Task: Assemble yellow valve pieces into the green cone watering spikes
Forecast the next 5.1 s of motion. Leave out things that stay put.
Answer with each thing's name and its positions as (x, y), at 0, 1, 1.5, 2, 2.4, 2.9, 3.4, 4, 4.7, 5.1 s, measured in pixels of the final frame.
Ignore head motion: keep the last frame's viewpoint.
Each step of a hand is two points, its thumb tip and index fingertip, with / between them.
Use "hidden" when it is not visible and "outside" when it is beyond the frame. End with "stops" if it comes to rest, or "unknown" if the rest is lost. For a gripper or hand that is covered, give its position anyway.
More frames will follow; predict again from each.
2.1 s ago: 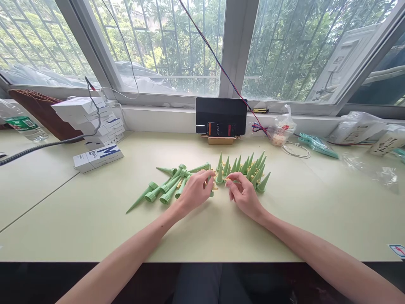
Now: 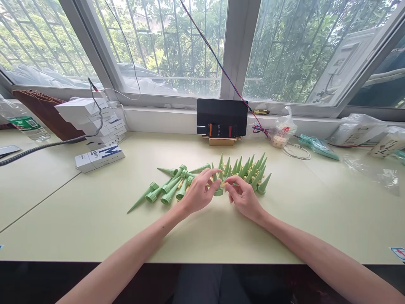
left hand: (220, 180)/(223, 173) (222, 190)/(227, 177) (222, 191)/(228, 179) (221, 191)/(227, 178) (220, 191)/(227, 178) (220, 191)/(228, 180) (219, 193)/(228, 181) (220, 193)/(230, 182) (220, 193)/(228, 181) (220, 192)/(227, 180)

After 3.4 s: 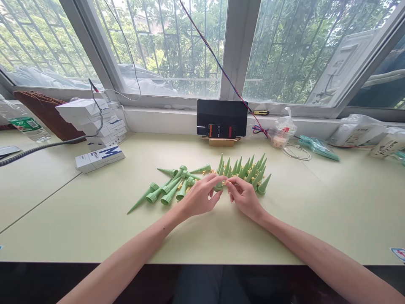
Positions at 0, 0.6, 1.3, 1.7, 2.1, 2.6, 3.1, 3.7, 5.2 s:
right hand: (228, 184)/(225, 187) (228, 182)/(228, 193) (229, 182)/(227, 188) (227, 185)/(225, 185) (228, 183)/(228, 192) (228, 182)/(229, 195) (228, 181)/(230, 195) (226, 185)/(225, 187) (226, 185)/(225, 189)

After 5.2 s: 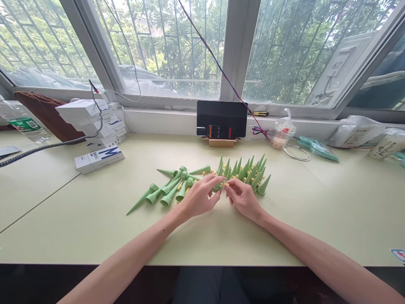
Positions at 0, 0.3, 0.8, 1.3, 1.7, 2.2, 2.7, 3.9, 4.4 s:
left hand: (219, 191)/(227, 182) (219, 192)/(227, 183) (219, 191)/(225, 174) (221, 189)/(220, 168) (224, 187)/(221, 185) (224, 190)/(221, 189) stops
right hand: (225, 186)/(225, 190) (225, 186)/(227, 194) (226, 185)/(226, 190) (226, 185)/(226, 187) (225, 187)/(225, 190) (224, 188)/(226, 196) (226, 187)/(231, 200) (224, 189)/(226, 196) (225, 188)/(229, 200)

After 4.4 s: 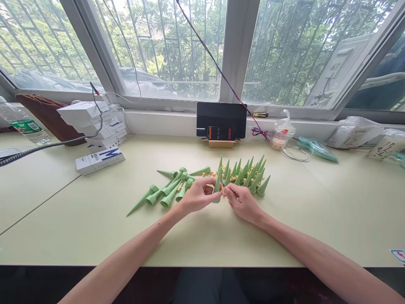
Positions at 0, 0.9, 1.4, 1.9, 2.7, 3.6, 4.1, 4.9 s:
right hand: (225, 189)/(229, 201) (223, 191)/(223, 190) (223, 190)/(223, 191) (223, 190)/(222, 191) (224, 190)/(223, 194) (223, 190)/(223, 194) (223, 191)/(228, 201) (223, 192)/(231, 202)

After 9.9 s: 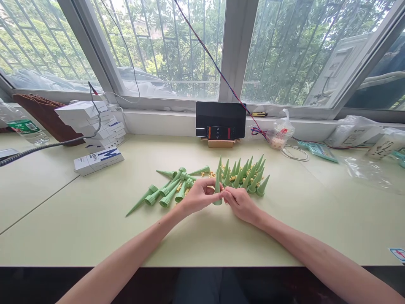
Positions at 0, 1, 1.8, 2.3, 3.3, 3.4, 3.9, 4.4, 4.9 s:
left hand: (227, 193)/(223, 194) (222, 195)/(222, 196) (225, 191)/(222, 192) (225, 193)/(223, 193) (219, 181)/(224, 177) stops
right hand: (224, 190)/(229, 204) (224, 190)/(230, 205) (225, 190)/(232, 202) (225, 190)/(234, 202) (222, 194)/(219, 192) (222, 195)/(219, 193) (222, 196)/(218, 197) stops

